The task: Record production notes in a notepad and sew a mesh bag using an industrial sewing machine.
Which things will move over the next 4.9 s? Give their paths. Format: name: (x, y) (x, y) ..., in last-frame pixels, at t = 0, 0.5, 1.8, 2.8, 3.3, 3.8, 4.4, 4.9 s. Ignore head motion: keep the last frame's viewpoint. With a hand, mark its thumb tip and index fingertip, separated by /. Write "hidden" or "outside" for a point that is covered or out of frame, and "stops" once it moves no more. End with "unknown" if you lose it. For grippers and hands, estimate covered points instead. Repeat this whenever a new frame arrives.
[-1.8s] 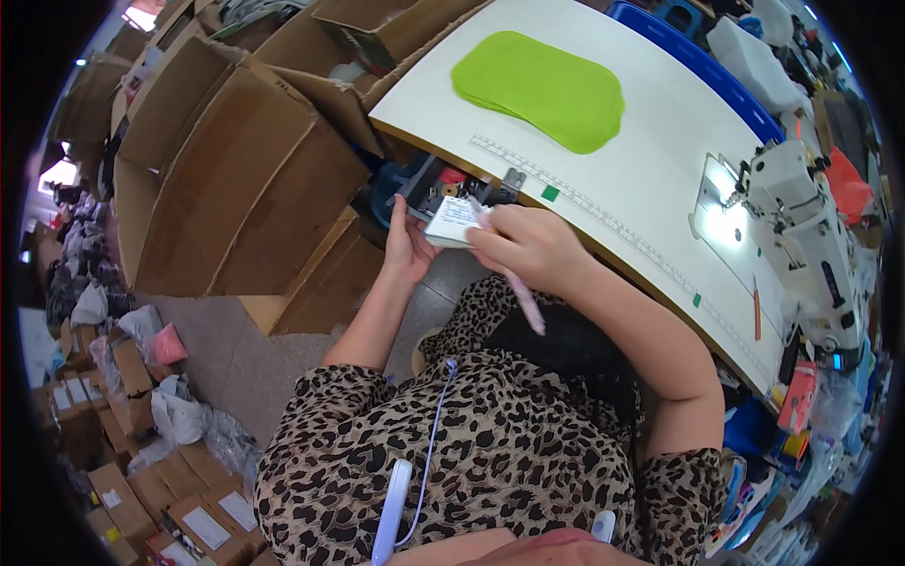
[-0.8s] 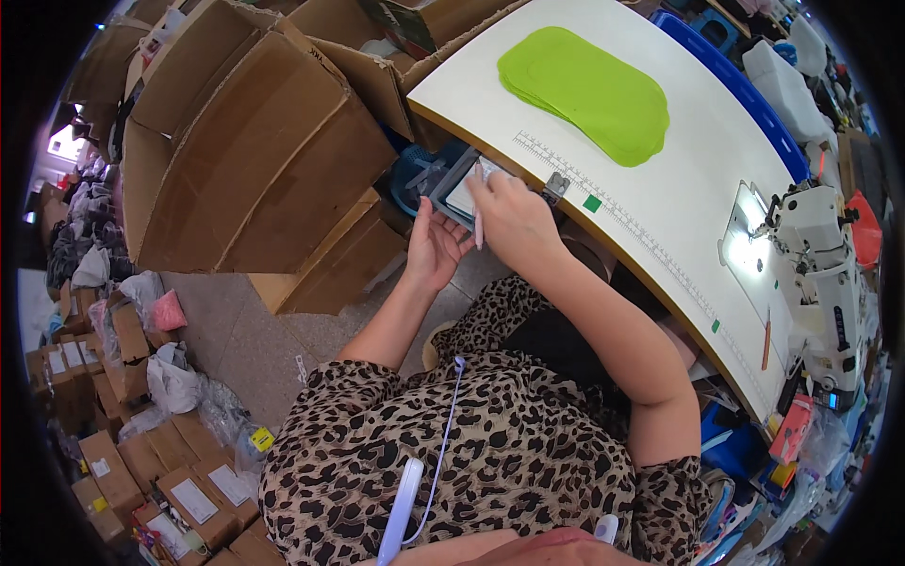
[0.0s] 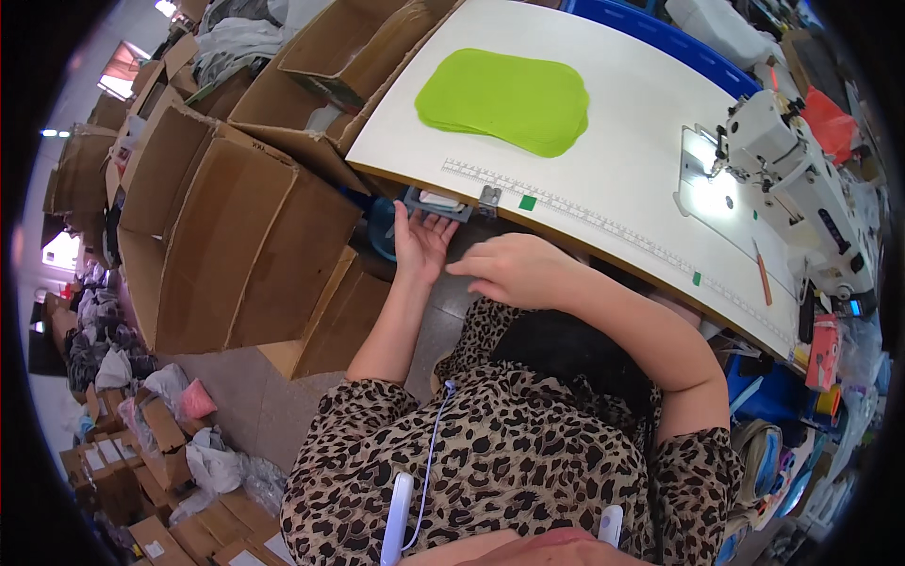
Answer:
lime green fabric panel: (503, 99) (503, 99) (551, 114) (615, 173) stops
green and beige mesh bag: hidden hidden hidden (715, 380) (648, 299) (633, 236) (616, 268) (642, 301)
left hand: (393, 200)/(432, 199) (497, 156)/(484, 107) (550, 147)/(553, 136) (693, 325)/(724, 260) (627, 278)/(640, 259) (532, 192)/(571, 182) (537, 202)/(560, 201) (633, 282)/(652, 255)
right hand: (479, 291)/(457, 274) (731, 261)/(728, 249) (715, 261)/(715, 249) (740, 402)/(742, 395) (691, 310)/(684, 287) (699, 308)/(686, 269) (690, 312)/(683, 270) (656, 314)/(652, 300)

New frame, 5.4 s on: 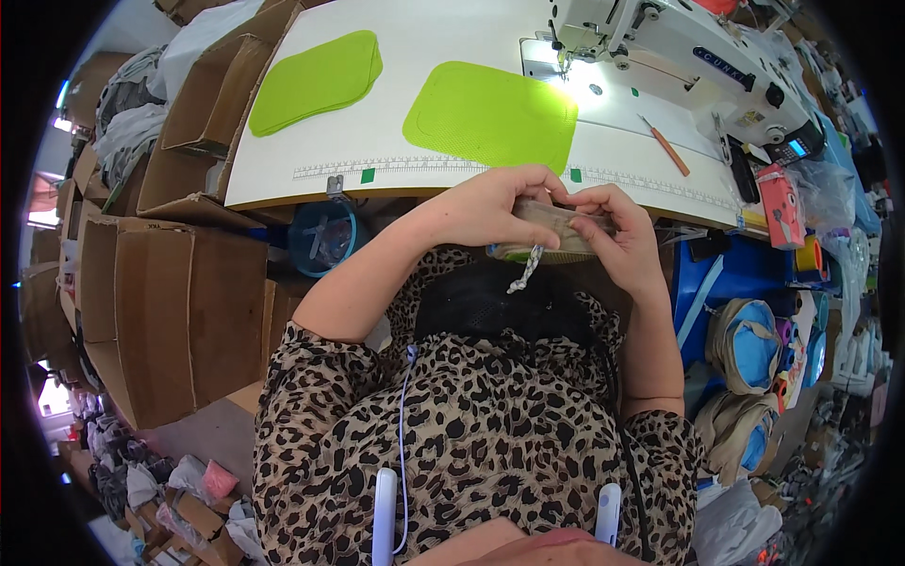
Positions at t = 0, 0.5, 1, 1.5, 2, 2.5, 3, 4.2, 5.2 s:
green and beige mesh bag: (552, 232) (552, 235) (549, 239) (548, 234) (540, 243) (535, 247) (452, 219) (444, 152) (448, 167)
left hand: (549, 239)/(558, 211) (538, 247)/(552, 212) (547, 232)/(556, 213) (541, 232)/(546, 212) (538, 225)/(536, 214) (532, 233)/(530, 224) (455, 173)/(446, 170) (520, 136)/(512, 132) (515, 137)/(510, 133)
right hand: (573, 224)/(569, 200) (568, 233)/(571, 218) (561, 239)/(568, 217) (558, 234)/(563, 211) (561, 235)/(566, 226) (559, 243)/(564, 237) (479, 193)/(486, 191) (534, 185)/(527, 172) (543, 187)/(535, 172)

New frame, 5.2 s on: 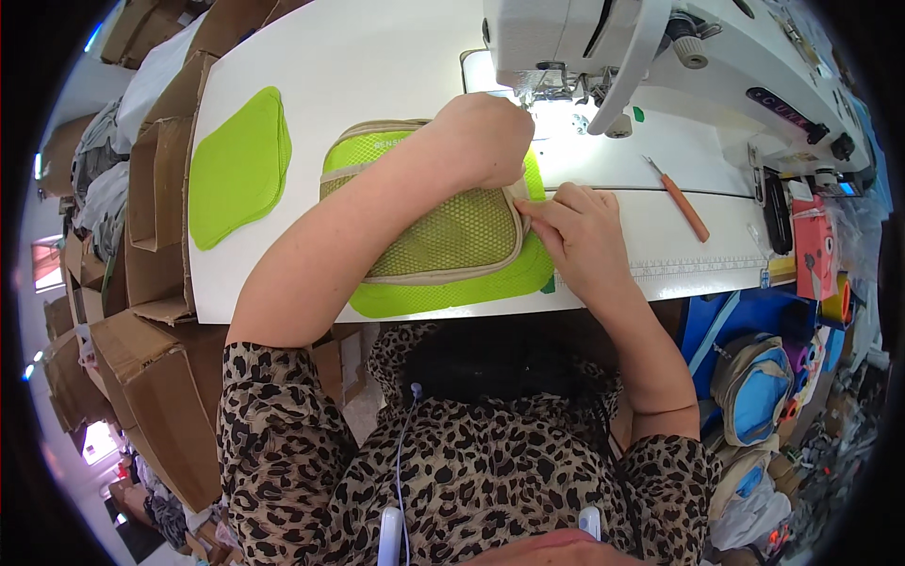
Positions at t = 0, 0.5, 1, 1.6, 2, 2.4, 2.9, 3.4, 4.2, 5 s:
lime green fabric panel: (452, 248) (452, 248) (452, 248) (452, 248) (452, 248) (428, 237) (424, 236) (428, 210) (434, 198) (537, 202)
green and beige mesh bag: (426, 205) (424, 211) (423, 216) (418, 221) (419, 220) (417, 204) (420, 214) (420, 184) (432, 161) (427, 154)
left hand: (502, 158)/(497, 150) (495, 154)/(495, 147) (497, 160)/(490, 131) (499, 168)/(479, 147) (495, 163)/(481, 148) (494, 141)/(483, 127) (497, 154)/(491, 135) (504, 135)/(504, 95) (519, 91)/(512, 74) (509, 223)/(530, 178)
right hand: (534, 222)/(525, 205) (544, 239)/(528, 205) (549, 249)/(523, 208) (548, 239)/(524, 215) (547, 234)/(525, 212) (542, 225)/(523, 198) (544, 236)/(526, 207) (545, 214)/(527, 186) (559, 200)/(539, 171) (554, 209)/(554, 194)

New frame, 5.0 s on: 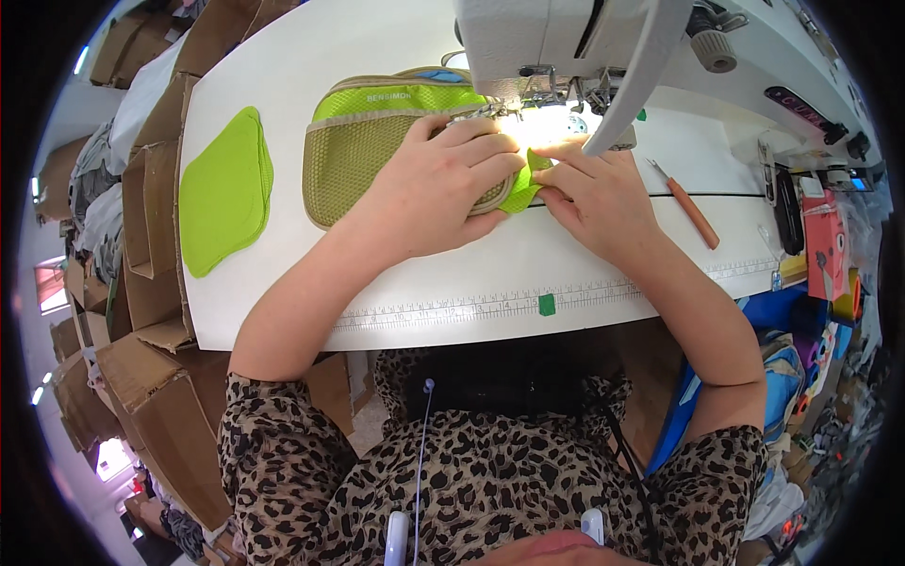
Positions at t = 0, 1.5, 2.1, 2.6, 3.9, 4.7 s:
lime green fabric panel: (518, 191) (535, 192) (509, 214) (485, 213) (506, 203) (529, 208)
green and beige mesh bag: (407, 149) (417, 166) (408, 164) (415, 151) (423, 144) (429, 151)
left hand: (499, 213)/(516, 164) (518, 198)/(534, 152) (488, 212)/(526, 175) (493, 169)/(511, 141) (495, 154)/(509, 138) (506, 176)/(511, 164)
right hand: (547, 193)/(545, 178) (562, 190)/(563, 184) (571, 184)/(561, 177) (568, 180)/(561, 173) (533, 154)/(526, 132) (537, 168)/(543, 155)

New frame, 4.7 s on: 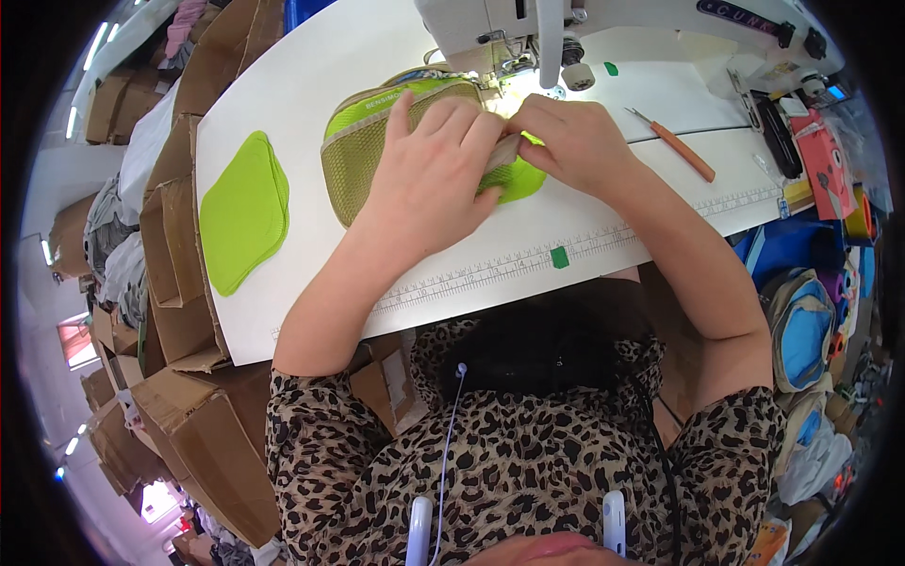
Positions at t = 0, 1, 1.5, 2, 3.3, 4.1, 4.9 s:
lime green fabric panel: (509, 178) (434, 163) (425, 163) (415, 172) (431, 162) (421, 162) (332, 192)
green and beige mesh bag: (410, 146) (411, 123) (415, 136) (419, 104) (416, 165) (422, 166) (418, 151)
left hand: (484, 154)/(486, 142) (477, 144)/(497, 130) (492, 157)/(505, 122) (512, 185)/(522, 136) (485, 198)/(484, 148) (448, 159)/(475, 137) (424, 136)/(448, 117)
right hand: (516, 143)/(518, 130) (514, 146)/(514, 129) (533, 139)/(530, 125) (538, 96)/(530, 92) (545, 210)/(530, 191) (548, 203)/(532, 181) (544, 190)/(530, 170)

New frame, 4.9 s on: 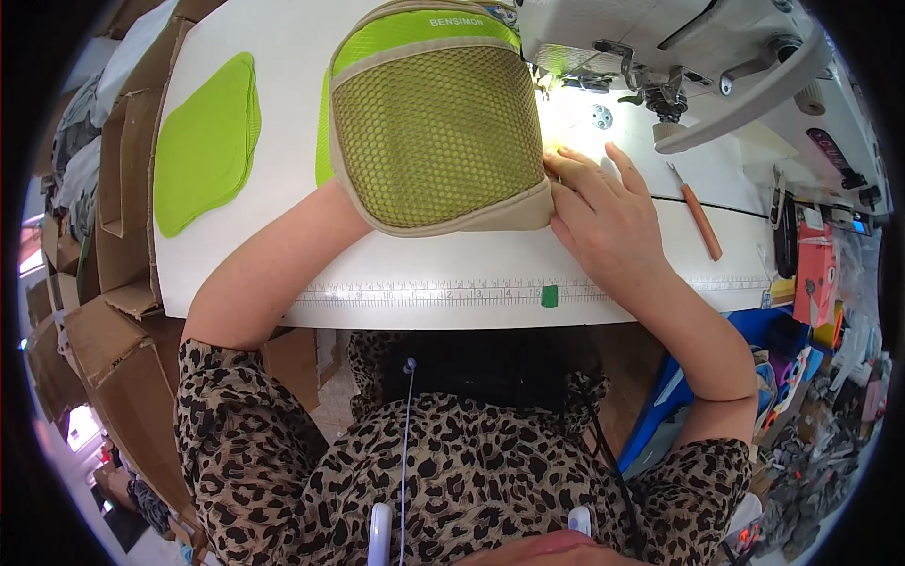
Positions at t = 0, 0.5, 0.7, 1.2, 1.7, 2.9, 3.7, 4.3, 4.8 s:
lime green fabric panel: (325, 141) (333, 161) (325, 164) (446, 142) (443, 142) (555, 168) (444, 153) (443, 146) (343, 174)
green and beige mesh bag: (438, 125) (443, 124) (436, 125) (433, 133) (432, 135) (425, 145) (434, 144) (440, 137) (448, 105)
left hand: (453, 111)/(480, 97) (467, 114)/(499, 112) (466, 126)/(498, 111) (463, 134)/(489, 118) (465, 139)/(493, 132) (498, 281)/(517, 228) (513, 275)/(528, 228) (504, 256)/(527, 200) (514, 219)/(532, 171)
right hand: (559, 209)/(552, 184) (560, 209)/(553, 190) (558, 213)/(550, 193) (555, 223)/(552, 204) (555, 217)/(550, 196) (552, 228)/(546, 207) (556, 223)/(552, 205) (560, 218)/(555, 202) (567, 187)/(562, 170)

